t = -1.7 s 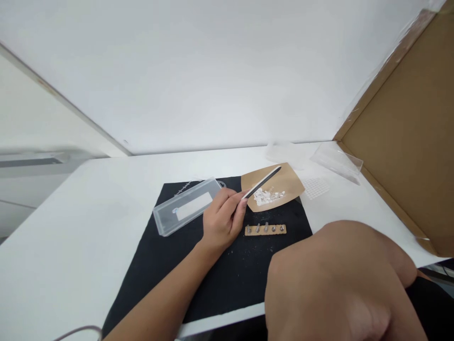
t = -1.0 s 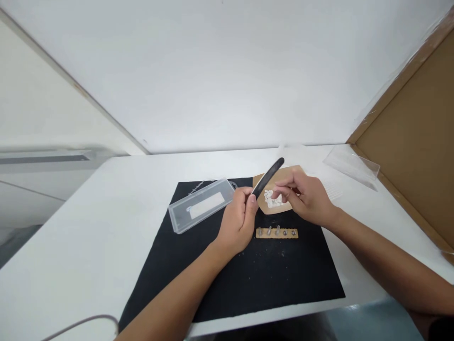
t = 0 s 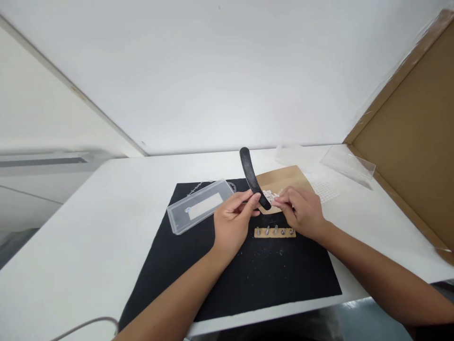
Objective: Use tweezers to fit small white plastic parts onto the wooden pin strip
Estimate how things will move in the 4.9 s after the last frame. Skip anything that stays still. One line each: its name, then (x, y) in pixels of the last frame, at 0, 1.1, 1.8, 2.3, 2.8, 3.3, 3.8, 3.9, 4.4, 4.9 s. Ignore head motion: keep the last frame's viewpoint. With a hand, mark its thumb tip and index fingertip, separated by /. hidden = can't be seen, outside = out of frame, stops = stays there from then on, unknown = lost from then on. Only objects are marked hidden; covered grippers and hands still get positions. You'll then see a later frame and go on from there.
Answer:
black curved nail file: (251, 178) (245, 178) (247, 178) (243, 178) (227, 171) (225, 189) (232, 192) stops
left hand: (260, 197)/(258, 192) (261, 197)/(255, 200) (261, 197)/(254, 201) (262, 197)/(253, 200) (234, 188)/(229, 192) (236, 192)/(228, 191) (271, 212)/(272, 209) (272, 212)/(271, 206) (279, 219)/(270, 205) (281, 226)/(267, 199)
right hand: (275, 202)/(280, 207) (268, 198)/(275, 206) (268, 203)/(276, 211) (269, 201)/(277, 209) (275, 203)/(290, 211) (275, 211)/(289, 219) (279, 214)/(287, 222) (279, 215)/(287, 223) (280, 220)/(289, 225) (276, 229)/(278, 215)

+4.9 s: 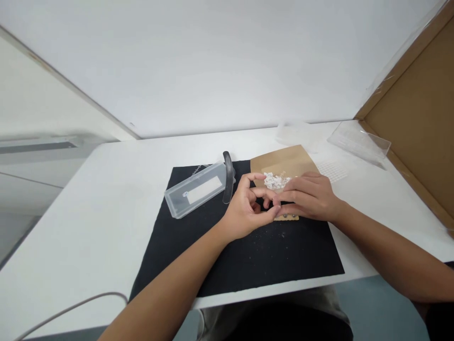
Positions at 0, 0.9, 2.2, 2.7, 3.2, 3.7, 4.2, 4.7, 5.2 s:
left hand: (282, 209)/(266, 182) (284, 229)/(283, 220) (269, 205)/(278, 200) (230, 173)/(228, 154) (215, 164)/(201, 153) (217, 166)/(213, 172) (218, 172)/(218, 171) stops
right hand: (277, 212)/(278, 198) (282, 223)/(296, 213) (282, 227)/(290, 210) (283, 230)/(289, 211) (283, 225)/(287, 211) (282, 222)/(285, 213) (285, 220)/(285, 208) (347, 147)/(342, 144) (339, 154)/(340, 146)

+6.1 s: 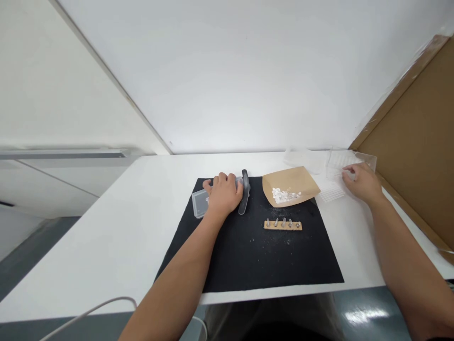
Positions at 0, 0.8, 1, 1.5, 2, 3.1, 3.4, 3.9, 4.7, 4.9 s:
black curved nail file: (245, 191) (240, 184) (234, 179) (230, 177) stops
right hand: (344, 173)/(345, 170) (343, 176)/(343, 175) (344, 171)/(343, 171) (344, 178)/(349, 169) (351, 170)/(359, 160) (356, 167)/(357, 166) (357, 167)/(358, 170) (360, 168)/(357, 171) (362, 170)/(358, 164) (362, 170)/(360, 163)

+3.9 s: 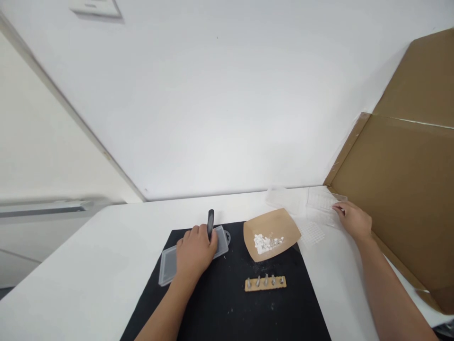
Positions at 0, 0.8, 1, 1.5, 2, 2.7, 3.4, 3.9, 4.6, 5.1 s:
black curved nail file: (210, 226) (210, 226) (209, 226) (210, 226) (209, 226) (190, 215) (182, 219) (190, 216) (191, 216) (181, 207)
left hand: (213, 231)/(206, 234) (213, 231)/(206, 233) (212, 231)/(206, 234) (212, 231)/(207, 235) (211, 230)/(207, 234) (197, 221)/(194, 218) (196, 231)/(192, 230) (199, 233)/(197, 236) (201, 230)/(199, 235) (195, 217)/(194, 217)
right hand: (336, 206)/(335, 208) (338, 208)/(334, 202) (338, 208)/(336, 201) (336, 211)/(333, 209) (336, 213)/(335, 212) (333, 207)/(333, 196) (319, 214)/(318, 201) (319, 214)/(317, 203) (318, 215)/(315, 206) (319, 215)/(315, 207)

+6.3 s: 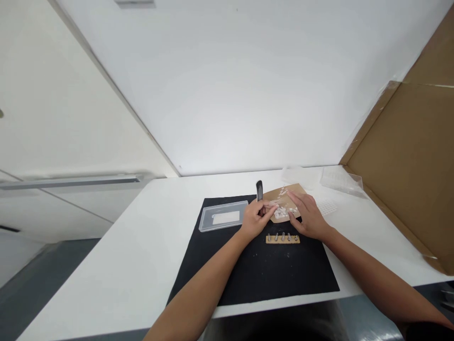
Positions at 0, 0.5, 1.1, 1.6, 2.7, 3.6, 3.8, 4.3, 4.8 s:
black curved nail file: (260, 194) (268, 201) (260, 198) (244, 183) (244, 189) (245, 190) (246, 185) stops
strip of clear nail tips: (282, 194) (286, 208) (279, 198) (252, 190) (252, 200) (251, 201) (253, 193) (266, 184) (264, 188)
left hand: (276, 207)/(274, 207) (281, 214)/(279, 212) (271, 207)/(271, 205) (248, 194)/(247, 195) (247, 207)/(244, 204) (245, 205)/(246, 203) (247, 199)/(249, 196) (261, 196)/(259, 189) (264, 198)/(262, 192)
right hand: (291, 212)/(288, 193) (294, 208)/(290, 202) (304, 198)/(300, 195) (303, 199)/(298, 193) (302, 201)/(297, 195) (301, 203)/(295, 198) (301, 203)/(295, 198) (300, 205)/(294, 200) (298, 207)/(292, 196)

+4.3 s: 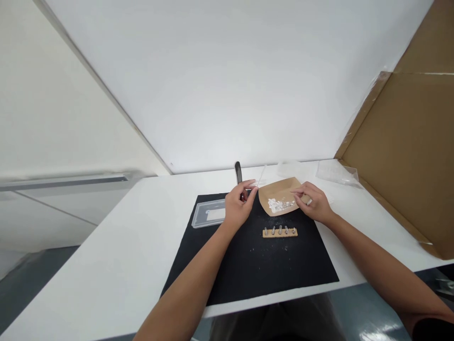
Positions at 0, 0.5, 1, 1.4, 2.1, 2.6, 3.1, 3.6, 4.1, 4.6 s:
black curved nail file: (240, 178) (241, 178) (256, 186) (258, 187) (259, 187) (260, 188) (262, 190) stops
strip of clear nail tips: (261, 176) (259, 180) (274, 184) (276, 186) (278, 185) (278, 186) (280, 188) (285, 189) stops
left hand: (256, 188)/(254, 181) (259, 190)/(257, 184) (270, 201)/(271, 195) (272, 202)/(273, 197) (272, 203)/(273, 198) (273, 203)/(274, 198) stops
right hand: (296, 196)/(290, 191) (294, 199)/(288, 187) (288, 205)/(281, 189) (288, 207)/(279, 195) (289, 204)/(283, 194) (290, 203)/(281, 194) (288, 207)/(275, 196) stops

